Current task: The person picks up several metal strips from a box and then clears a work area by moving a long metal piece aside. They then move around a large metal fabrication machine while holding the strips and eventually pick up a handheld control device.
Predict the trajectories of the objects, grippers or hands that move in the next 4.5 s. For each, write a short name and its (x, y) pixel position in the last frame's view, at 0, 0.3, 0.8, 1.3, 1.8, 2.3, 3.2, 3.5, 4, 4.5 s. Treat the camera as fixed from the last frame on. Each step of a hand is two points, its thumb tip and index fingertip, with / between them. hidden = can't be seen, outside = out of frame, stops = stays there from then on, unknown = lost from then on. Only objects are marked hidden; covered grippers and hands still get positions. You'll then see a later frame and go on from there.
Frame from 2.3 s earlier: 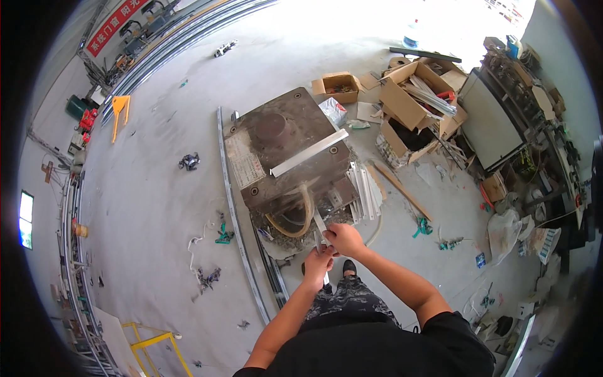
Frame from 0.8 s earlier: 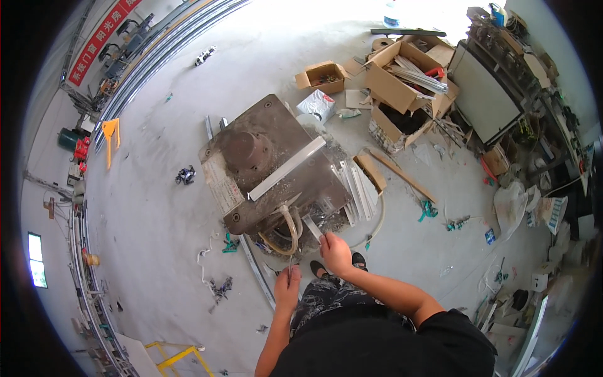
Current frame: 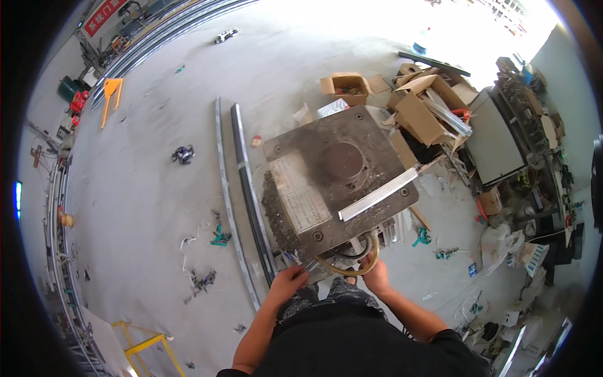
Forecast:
short aluminium strip: (359, 249) (356, 248) (350, 247) (352, 247) (403, 221) hidden hidden hidden hidden hidden
short aluminium strip: (309, 267) (325, 277) (351, 293) (351, 292) (340, 281) (349, 261) (348, 251) (355, 245) (347, 247) (353, 245)
left hand: (306, 274)/(305, 275) (319, 275)/(318, 277) (350, 298)/(350, 299) (348, 298)/(348, 300) (340, 287)/(343, 288) (350, 268)/(355, 265) (340, 276)/(345, 276) (334, 277)/(341, 275) (328, 278)/(336, 276) (319, 264)/(324, 266)
right hand: (365, 259)/(363, 263) (361, 255)/(361, 262) (359, 262)/(361, 262) (359, 262)/(363, 260) (404, 233)/(407, 234) (354, 284)/(352, 287) (357, 259)/(357, 270) (368, 254)/(368, 264) (350, 256)/(346, 265) (358, 259)/(357, 268)

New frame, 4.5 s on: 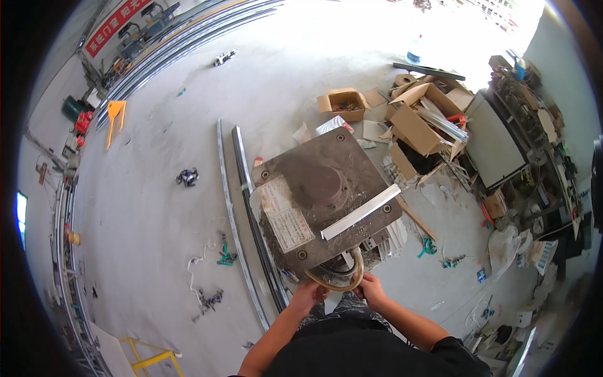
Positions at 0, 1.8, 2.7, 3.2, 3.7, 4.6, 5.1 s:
short aluminium strip: (350, 261) (359, 281) (342, 260) (350, 258) (351, 263) (376, 245) (389, 234)
short aluminium strip: (361, 212) (361, 212) (361, 212) (361, 212) (361, 212) (373, 304) (323, 306)
left hand: (317, 280)/(323, 282) (341, 293)/(334, 280) (346, 320)/(342, 312) (320, 308)/(318, 299) (374, 236)/(374, 226) (386, 305)/(384, 298) (306, 302)/(306, 300)
right hand: (355, 275)/(354, 283) (369, 290)/(368, 289) (348, 268)/(347, 277) (355, 267)/(354, 277) (352, 269)/(351, 278) (353, 278)/(354, 283) (398, 253)/(401, 256)

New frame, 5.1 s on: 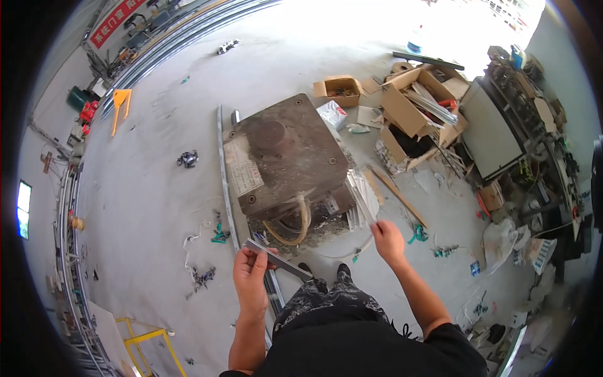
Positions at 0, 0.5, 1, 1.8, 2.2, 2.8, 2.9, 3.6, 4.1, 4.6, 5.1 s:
short aluminium strip: (280, 261) (277, 260) (282, 264) (322, 224) (319, 227) (322, 223) (322, 222) (328, 231) (331, 237) (329, 235) (329, 254)
left hand: (263, 254)/(263, 252) (253, 256)/(253, 256) (263, 264)/(263, 263) (297, 269)/(301, 270) (299, 271)/(303, 271) (306, 271)/(310, 269) (306, 269)/(311, 268) (304, 244)/(309, 249) (328, 271)/(333, 274) stops
right hand: (372, 226)/(376, 230) (313, 283)/(319, 279) (334, 276)/(341, 274) (332, 232)/(336, 240) (327, 237)/(329, 244) (325, 229)/(324, 235) (325, 230)/(326, 237) (333, 233)/(333, 237) (326, 230)/(332, 232) (326, 229)/(331, 230) (326, 267)/(322, 264)

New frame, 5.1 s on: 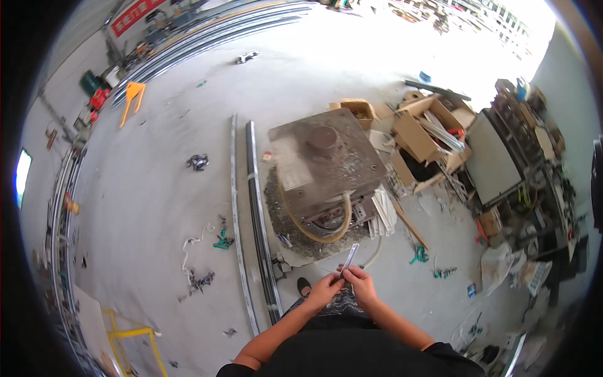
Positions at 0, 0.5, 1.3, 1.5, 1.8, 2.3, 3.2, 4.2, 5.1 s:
short aluminium strip: (349, 259) (340, 270) (343, 234) (339, 230) (336, 230) (339, 235) (338, 239) (401, 227) hidden
left hand: (344, 279)/(345, 279) (333, 271)/(332, 266) (318, 281)/(316, 278) (330, 280)/(327, 279) (327, 285)/(325, 283) (319, 271)/(316, 269) (348, 300)/(346, 297) (344, 275)/(343, 271) (375, 242)/(375, 236)
right hand: (345, 272)/(340, 270) (355, 279)/(356, 277) (348, 242)/(353, 251) (344, 237)/(347, 247) (335, 234)/(334, 243) (336, 237)/(337, 246) (340, 239)/(337, 246) (394, 241)/(394, 242) (376, 232)/(389, 213)

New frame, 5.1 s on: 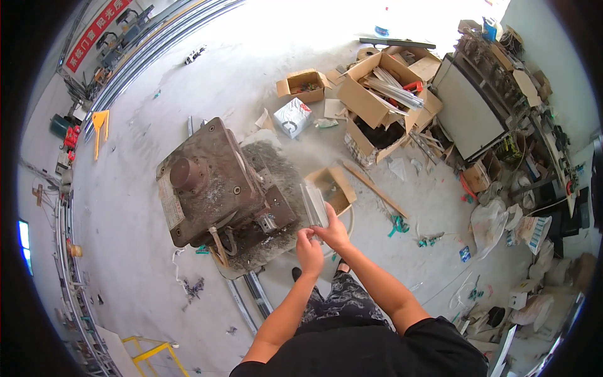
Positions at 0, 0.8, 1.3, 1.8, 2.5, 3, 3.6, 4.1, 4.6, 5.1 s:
bunch of short aluminium strips: (314, 205) (390, 322) (417, 371) outside outside outside hidden hidden hidden hidden
left hand: (313, 241)/(312, 234) (410, 288)/(418, 281) (446, 351)/(441, 353) (426, 328)/(423, 328) (437, 327)/(434, 328) (428, 331)/(424, 331) (439, 283)/(434, 286) (428, 204)/(428, 209) (416, 149)/(417, 153) (414, 145)/(415, 147)
right hand: (312, 229)/(328, 203) (368, 329)/(377, 303) (407, 368)/(410, 354) outside (487, 376)/outside (491, 376)/outside (484, 288)/(494, 281) (440, 187)/(440, 179) (398, 110)/(400, 96) (393, 114)/(389, 97)

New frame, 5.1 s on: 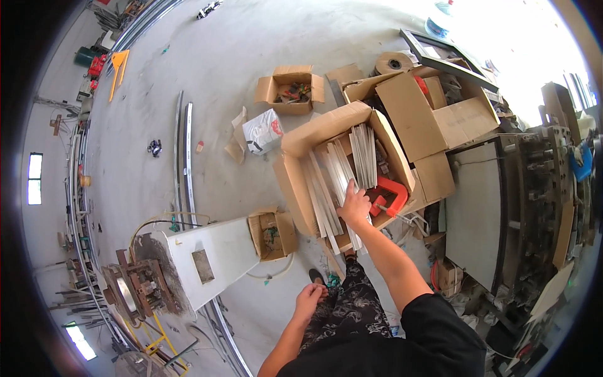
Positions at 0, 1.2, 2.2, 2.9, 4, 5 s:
bundle of long aluminium strips: (345, 191) (366, 196) (269, 306) (179, 376) (87, 285) (84, 284)
left hand: (320, 288)/(324, 288) (309, 285)/(314, 285) (264, 304)/(273, 288) outside/(173, 371) (105, 311)/(98, 300) (99, 302)/(95, 294)
right hand: (344, 211)/(355, 180) (365, 207)/(371, 174) (285, 332)/(289, 295) outside/(200, 370) (116, 306)/(100, 283) (113, 305)/(106, 297)

